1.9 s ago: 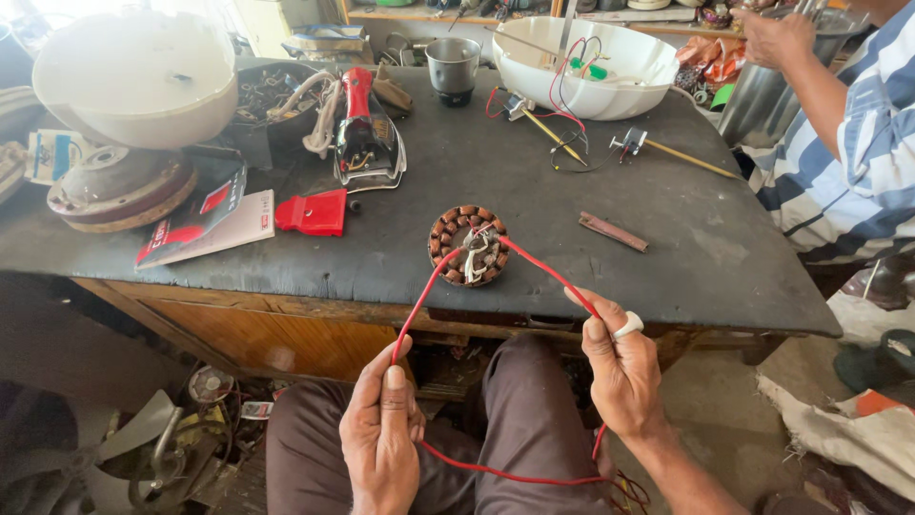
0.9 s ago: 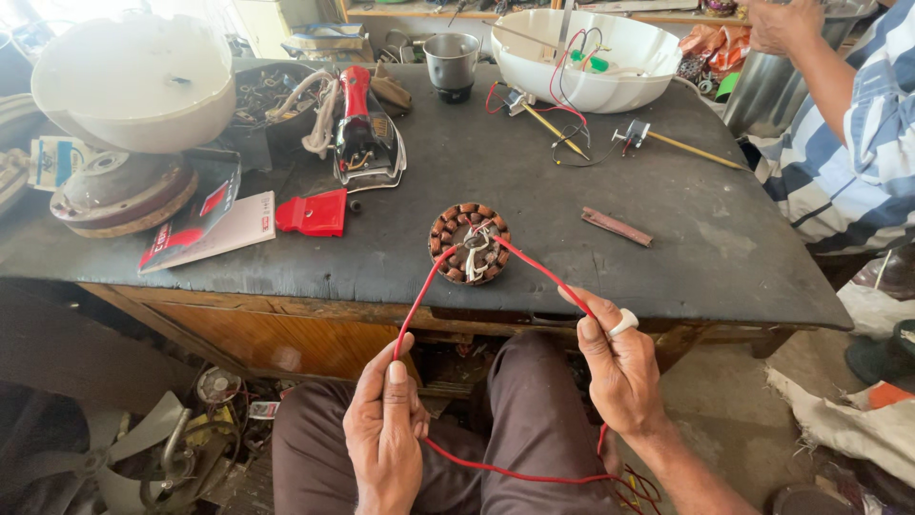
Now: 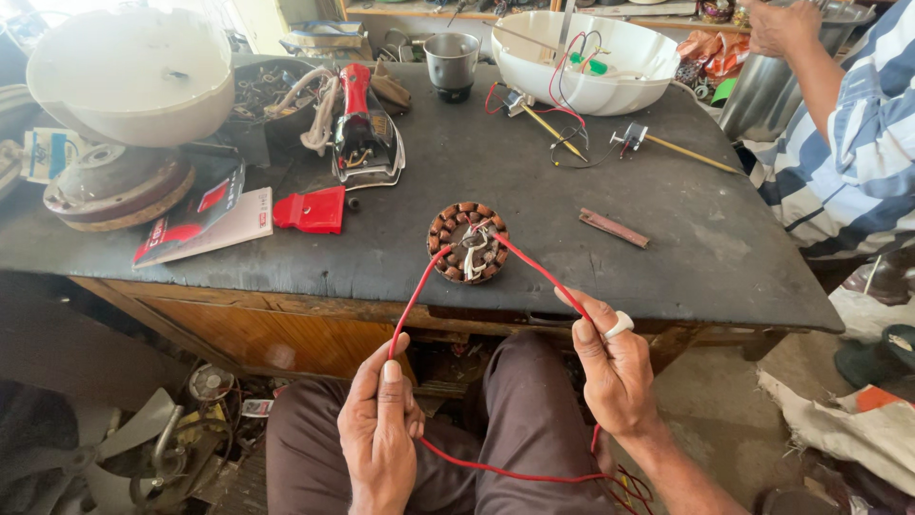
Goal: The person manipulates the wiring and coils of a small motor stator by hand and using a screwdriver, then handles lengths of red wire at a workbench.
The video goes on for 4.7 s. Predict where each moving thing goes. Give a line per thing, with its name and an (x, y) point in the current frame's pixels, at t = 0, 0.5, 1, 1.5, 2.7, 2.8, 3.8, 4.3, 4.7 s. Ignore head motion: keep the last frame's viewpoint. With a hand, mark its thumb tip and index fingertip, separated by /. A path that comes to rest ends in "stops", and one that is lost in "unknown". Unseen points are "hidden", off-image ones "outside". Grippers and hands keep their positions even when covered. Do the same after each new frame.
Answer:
red test lead wires: (490, 469) (489, 476) (390, 399) (298, 452) (527, 384) stops
left hand: (392, 370)/(402, 339) (384, 376)/(397, 344) (395, 414)/(417, 384) (127, 421)/(149, 411) (446, 269)/(468, 246) (444, 271)/(468, 248) (453, 266)/(471, 248) (456, 270)/(459, 256) (459, 271)/(461, 256)
right hand: (578, 321)/(564, 289) (577, 331)/(567, 296) (415, 418)/(415, 398) (441, 473)/(422, 447) (478, 272)/(480, 248) (478, 272)/(480, 249) (475, 274)/(479, 263) stops

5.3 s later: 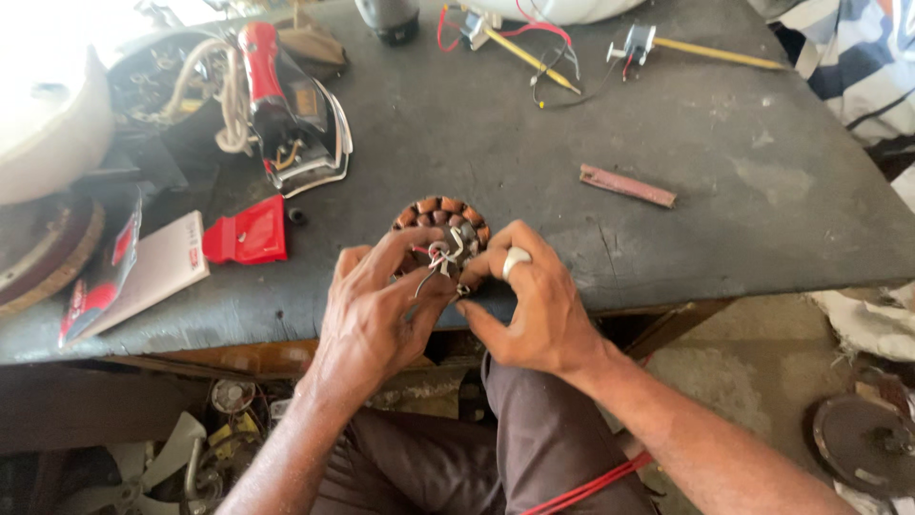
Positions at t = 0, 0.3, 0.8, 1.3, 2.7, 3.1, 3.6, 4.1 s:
copper-wound motor stator: (442, 246) (441, 245) (439, 244) (444, 243) (443, 247) (440, 249) (434, 249) (424, 255)
left hand: (443, 302)/(443, 281) (437, 290)/(427, 255) (438, 284)/(423, 264) (439, 288)/(424, 272) (430, 290)/(418, 279) (429, 293)/(417, 246) (423, 296)/(416, 247) (418, 291)/(403, 255)
right hand: (468, 306)/(473, 280) (461, 298)/(462, 275) (465, 294)/(466, 277) (462, 283)/(461, 277) (455, 284)/(460, 271) (454, 277)/(465, 263) (457, 267)/(466, 257) (447, 274)/(458, 266)

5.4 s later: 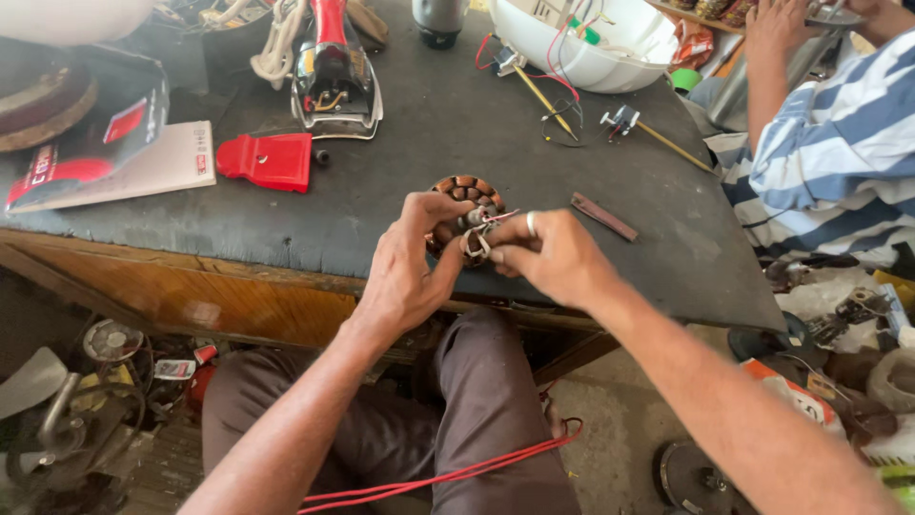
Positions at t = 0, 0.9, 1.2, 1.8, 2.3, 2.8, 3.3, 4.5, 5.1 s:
left hand: (460, 243)/(456, 204) (461, 257)/(478, 243) (466, 258)/(479, 240) (462, 260)/(479, 237) (460, 258)/(469, 246) (461, 254)/(467, 238) (461, 255)/(463, 243) stops
right hand: (495, 252)/(485, 240) (489, 256)/(491, 244) (486, 258)/(493, 247) (485, 255)/(491, 245) (495, 205)/(479, 195) (489, 206)/(488, 201) (488, 196)/(489, 193) (495, 207)/(488, 197) (490, 183)/(492, 179)

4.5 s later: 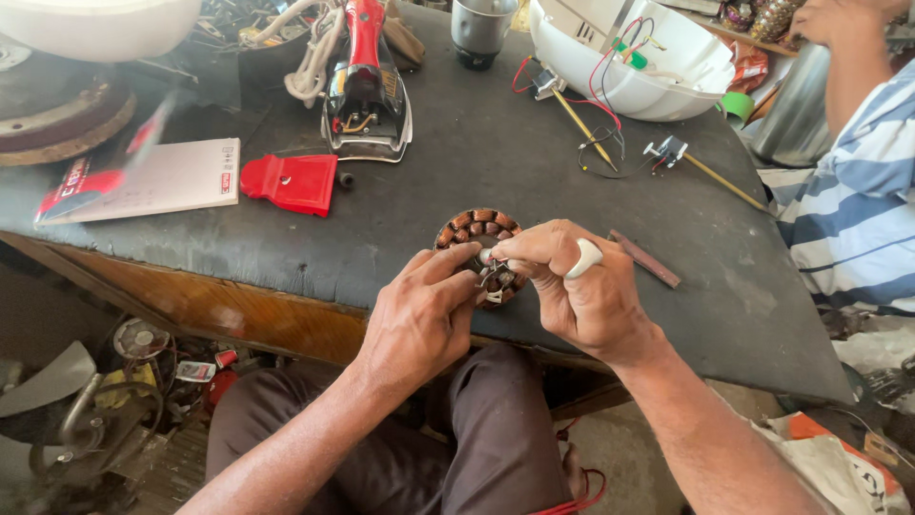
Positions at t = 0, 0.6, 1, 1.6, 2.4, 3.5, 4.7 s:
right hand: (515, 254)/(508, 245) (511, 227)/(513, 223) (523, 255)/(526, 242) (507, 262)/(494, 253) (507, 246)/(511, 239) (510, 237)/(515, 236) (532, 294)/(540, 272)

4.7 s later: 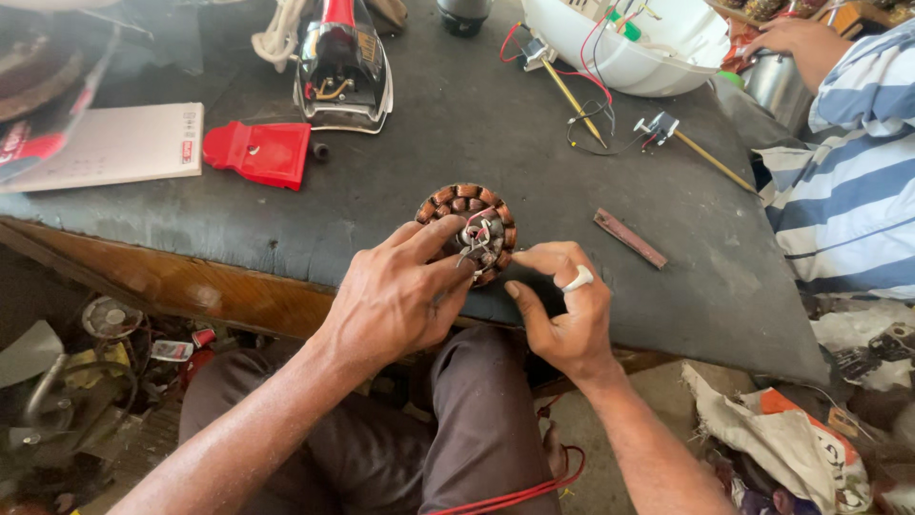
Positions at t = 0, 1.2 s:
left hand: (459, 287)/(469, 266) (476, 276)/(468, 268)
right hand: (513, 277)/(522, 254) (503, 287)/(494, 254)

